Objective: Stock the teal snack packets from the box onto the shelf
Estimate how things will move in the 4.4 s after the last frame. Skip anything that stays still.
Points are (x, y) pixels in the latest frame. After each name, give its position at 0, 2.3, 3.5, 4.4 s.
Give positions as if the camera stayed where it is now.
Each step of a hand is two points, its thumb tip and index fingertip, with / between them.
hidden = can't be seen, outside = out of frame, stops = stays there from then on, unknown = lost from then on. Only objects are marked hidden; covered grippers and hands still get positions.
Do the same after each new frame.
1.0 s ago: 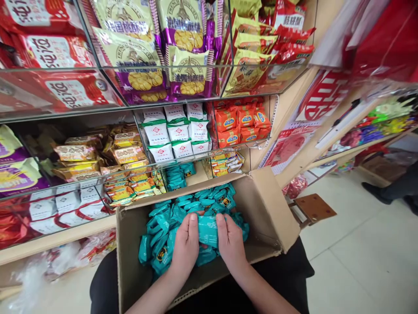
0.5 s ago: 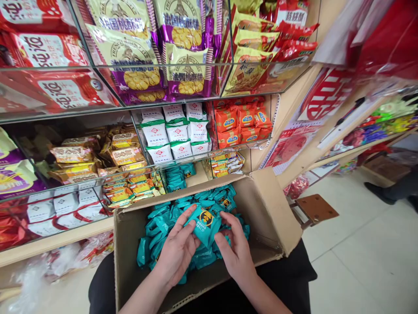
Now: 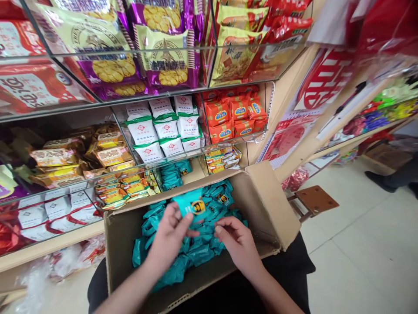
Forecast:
teal snack packet: hidden hidden (209, 241) (182, 176)
right hand: (218, 228)/(217, 227) (240, 222)/(232, 218) (224, 226)/(221, 238) (225, 223)/(224, 234)

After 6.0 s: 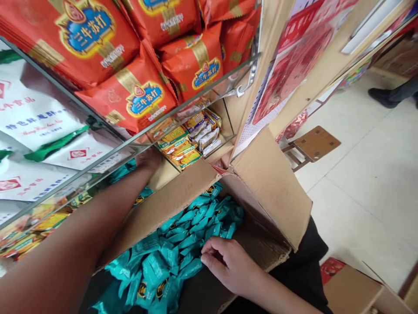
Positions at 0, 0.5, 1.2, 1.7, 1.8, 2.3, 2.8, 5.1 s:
teal snack packet: hidden hidden hidden outside outside outside outside (148, 163)
left hand: (161, 148)/(153, 148) (154, 158)/(155, 152) outside outside outside outside/(163, 271) outside/(147, 292) (149, 175)/(151, 164)
right hand: (204, 257)/(202, 261) (205, 257)/(203, 258) (223, 234)/(218, 235) (183, 306)/(188, 304) (183, 311)/(190, 313) outside outside (206, 261)/(197, 254)

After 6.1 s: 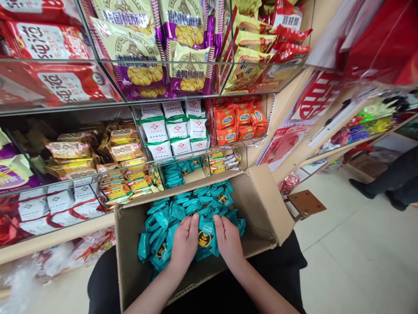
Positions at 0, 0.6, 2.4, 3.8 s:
teal snack packet: (206, 235) (195, 186) (200, 162) hidden
left hand: (199, 218)/(199, 231) (193, 189)/(190, 179) (202, 170)/(201, 165) (194, 214)/(198, 228)
right hand: (216, 217)/(215, 231) (225, 216)/(222, 227) (211, 229)/(208, 217) (216, 212)/(217, 224)

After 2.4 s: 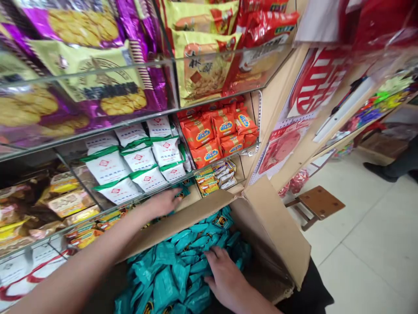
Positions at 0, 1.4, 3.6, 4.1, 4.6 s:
left hand: (185, 203)/(185, 194) (174, 280)/(183, 296) unknown
right hand: (208, 280)/(202, 258) (205, 269)/(209, 285) (227, 256)/(235, 264) stops

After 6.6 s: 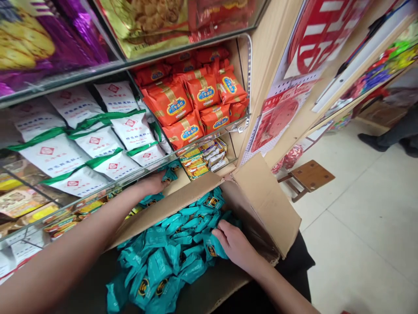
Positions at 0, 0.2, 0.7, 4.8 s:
teal snack packet: (215, 246) (206, 253) (188, 292) hidden
left hand: (173, 181)/(169, 171) (170, 223)/(180, 206) (185, 283)/(186, 266) (154, 297)/(166, 277)
right hand: (215, 230)/(221, 239) (217, 229)/(223, 239) (201, 264)/(207, 272) unknown

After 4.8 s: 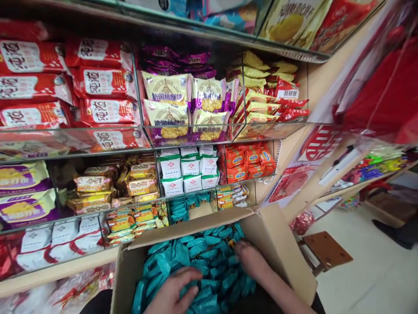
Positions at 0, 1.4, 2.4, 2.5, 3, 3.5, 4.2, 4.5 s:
teal snack packet: hidden (222, 273) (208, 194) (208, 194) (207, 194) (210, 195) hidden hidden
teal snack packet: hidden hidden hidden hidden hidden hidden (224, 264) (219, 275)
left hand: (198, 285)/(205, 275) (226, 274)/(227, 247) (205, 199)/(206, 196) (205, 198)/(206, 195) (208, 198)/(206, 190) (209, 203)/(209, 194) (215, 256)/(217, 256) (209, 265)/(211, 263)

